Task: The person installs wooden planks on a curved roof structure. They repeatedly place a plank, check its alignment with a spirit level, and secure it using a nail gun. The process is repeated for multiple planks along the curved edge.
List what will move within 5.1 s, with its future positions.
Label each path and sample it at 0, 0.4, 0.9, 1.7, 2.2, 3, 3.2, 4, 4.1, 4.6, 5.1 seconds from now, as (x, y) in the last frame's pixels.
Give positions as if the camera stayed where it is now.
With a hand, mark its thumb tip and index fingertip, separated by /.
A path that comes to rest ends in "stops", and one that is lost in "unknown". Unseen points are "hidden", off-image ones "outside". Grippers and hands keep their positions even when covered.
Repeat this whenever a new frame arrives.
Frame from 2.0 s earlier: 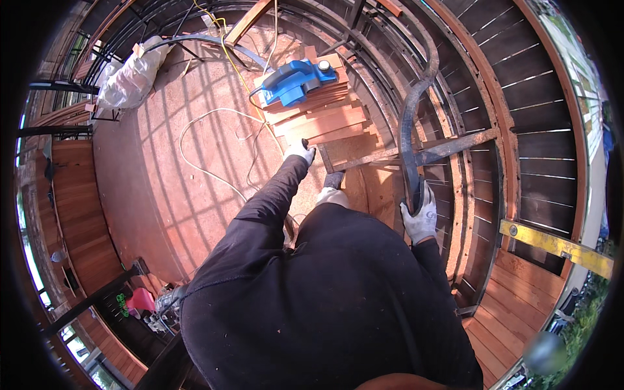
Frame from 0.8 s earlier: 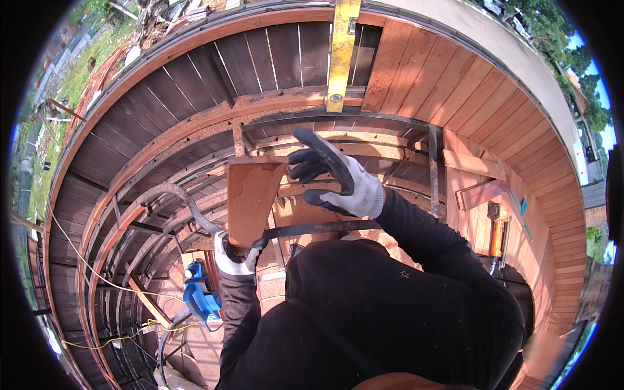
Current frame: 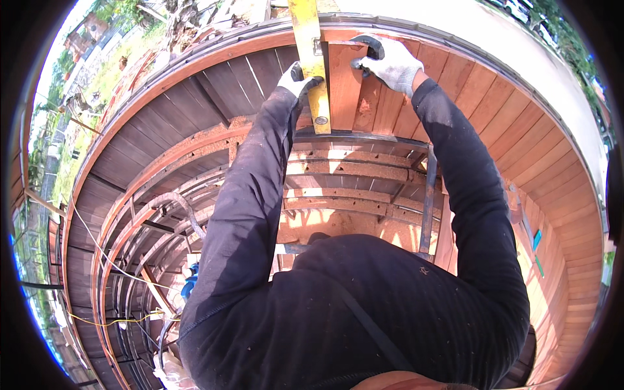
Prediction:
yellow spirit level: (310, 51) (306, 46) (310, 44) (311, 33) (313, 31) (316, 29) (317, 28) (327, 21) (326, 21) (330, 23) (323, 30)
left hand: (321, 79)/(316, 62) (319, 78)/(313, 64) (332, 77)/(323, 63) (337, 78)/(327, 66) (338, 79)/(329, 69) (340, 79)/(330, 70) (340, 78)/(331, 70) (347, 78)/(337, 69) stops
right hand: (357, 63)/(356, 46) (350, 51)/(348, 26) (355, 44)/(350, 25) (356, 48)/(348, 25) (356, 49)/(348, 25) (356, 51)/(349, 25) (353, 52)/(351, 17) outside/(330, 384) outside outside (390, 251)/(396, 237)

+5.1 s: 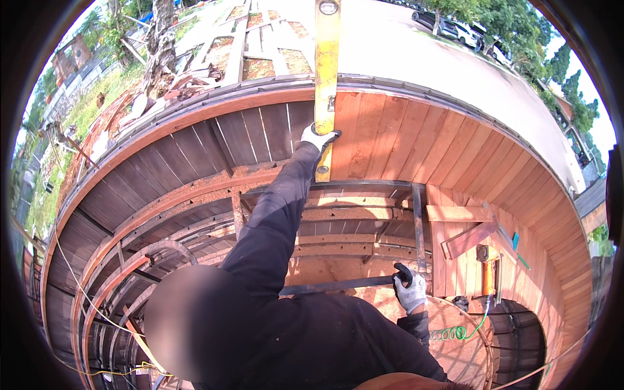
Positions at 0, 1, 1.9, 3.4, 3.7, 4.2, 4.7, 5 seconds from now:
yellow spirit level: (326, 90) (305, 78) (296, 82) (315, 100) (313, 100) stops
left hand: (339, 132)/(330, 125) (326, 122)/(319, 116) (328, 163)/(317, 160) (334, 163)/(324, 154) (332, 162)/(323, 156) stops
right hand: (396, 278)/(399, 265) (357, 110)/(358, 82) stops

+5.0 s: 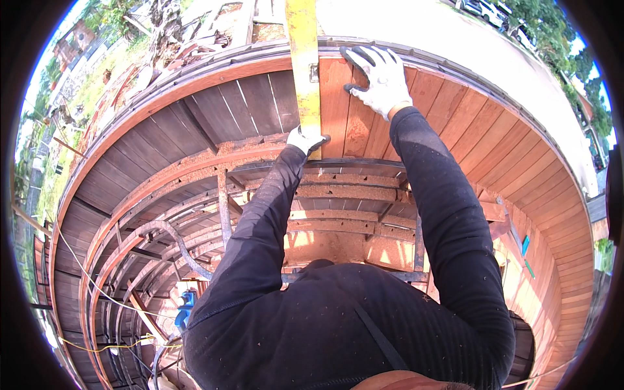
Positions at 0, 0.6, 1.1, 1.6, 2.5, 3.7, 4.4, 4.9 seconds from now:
yellow spirit level: (305, 66) (309, 64) (309, 65) (310, 61) (311, 65) (309, 69) (312, 60) (306, 53)
left hand: (329, 139)/(319, 132) (330, 138)/(319, 129) (329, 139)/(319, 129) (330, 139)/(319, 128) (330, 139)/(320, 130) (330, 137)/(321, 132) (331, 138)/(321, 130) (324, 112)/(309, 94)

